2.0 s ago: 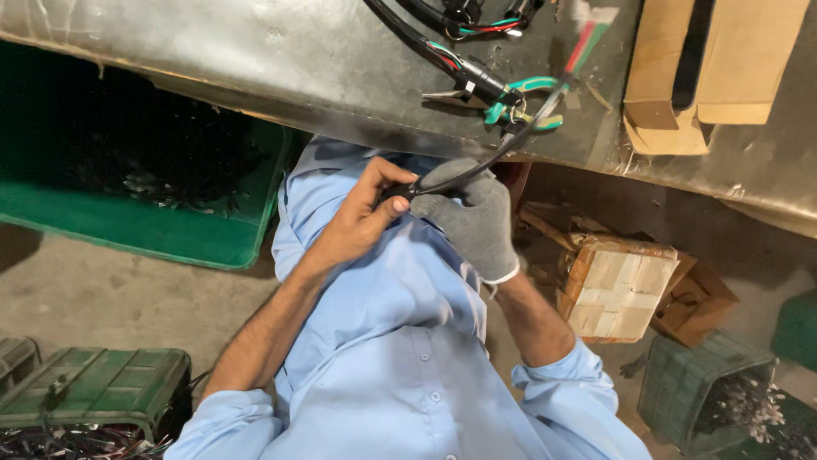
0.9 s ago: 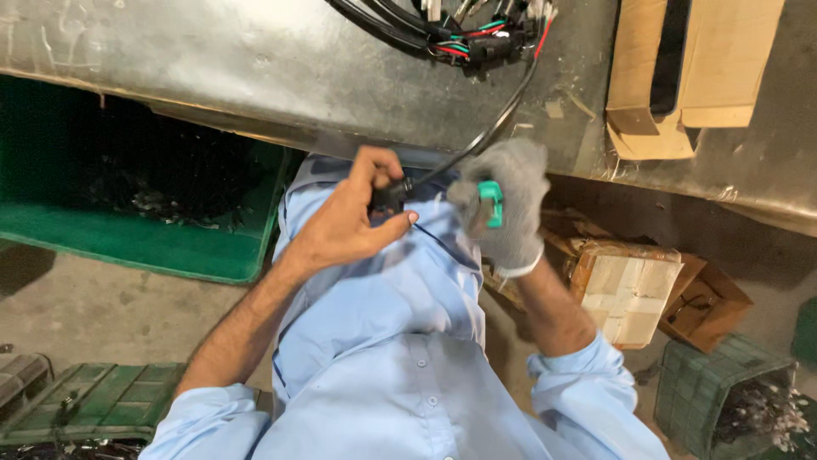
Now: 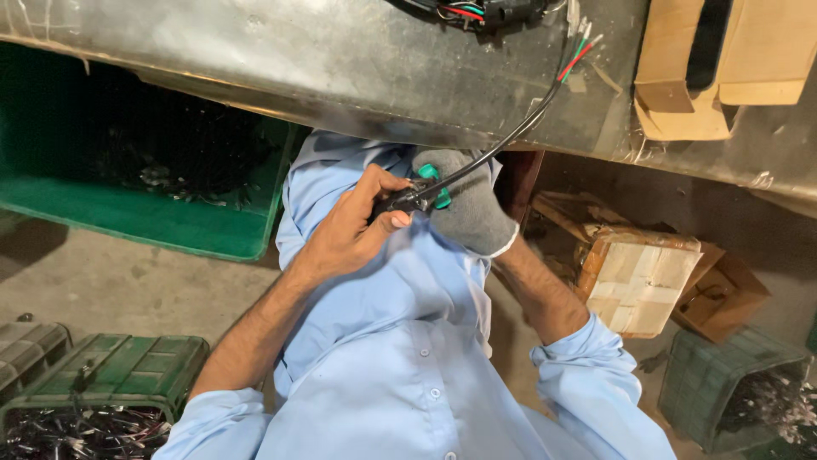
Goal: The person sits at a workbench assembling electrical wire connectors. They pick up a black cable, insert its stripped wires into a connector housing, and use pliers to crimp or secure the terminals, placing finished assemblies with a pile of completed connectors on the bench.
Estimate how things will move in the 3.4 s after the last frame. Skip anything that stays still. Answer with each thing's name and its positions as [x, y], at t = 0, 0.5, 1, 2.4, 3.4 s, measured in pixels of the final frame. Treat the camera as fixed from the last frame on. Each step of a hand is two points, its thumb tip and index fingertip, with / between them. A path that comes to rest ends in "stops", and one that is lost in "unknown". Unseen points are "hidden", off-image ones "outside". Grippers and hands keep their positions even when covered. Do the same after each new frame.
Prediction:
green-handled pliers: [431, 189] [434, 199] [424, 194] [488, 84] [483, 82]
black cable with connector: [492, 152] [458, 121] [466, 121] [98, 180] hidden
bunch of black wired connectors: [472, 10] [472, 10] [472, 10] [472, 10] outside
left hand: [407, 215]/[400, 192] [407, 197]/[385, 164] [403, 181]/[389, 151] [241, 139]/[182, 112] outside
right hand: [424, 192]/[424, 169] [420, 210]/[434, 194] [408, 208]/[425, 185] [455, 104]/[487, 57] [448, 94]/[489, 50]

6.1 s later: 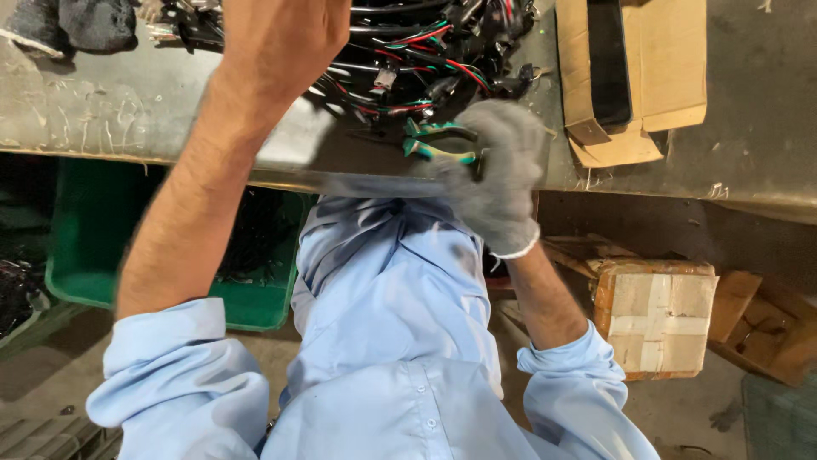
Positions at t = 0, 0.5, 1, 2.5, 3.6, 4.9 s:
green-handled pliers: [421, 141] [422, 142] [422, 142] [422, 142] [422, 142] [419, 242]
black cable with connector: hidden [403, 188] [375, 229] [505, 204] [473, 187] [453, 187]
right hand: [445, 148]/[465, 109] [454, 206]/[443, 192] [403, 248]/[397, 228] [418, 248]/[416, 223] [417, 239]/[422, 228] [417, 248]/[413, 228]

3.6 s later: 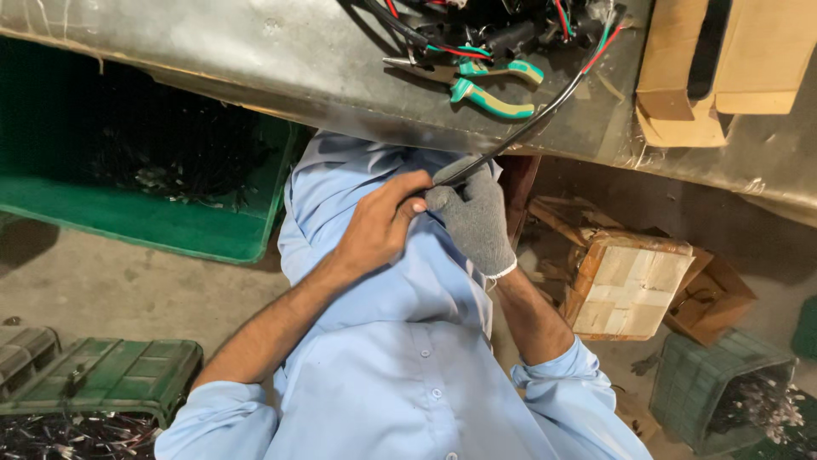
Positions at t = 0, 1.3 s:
green-handled pliers: [470, 82] [437, 196]
left hand: [422, 204]/[426, 186] [413, 220]/[404, 193]

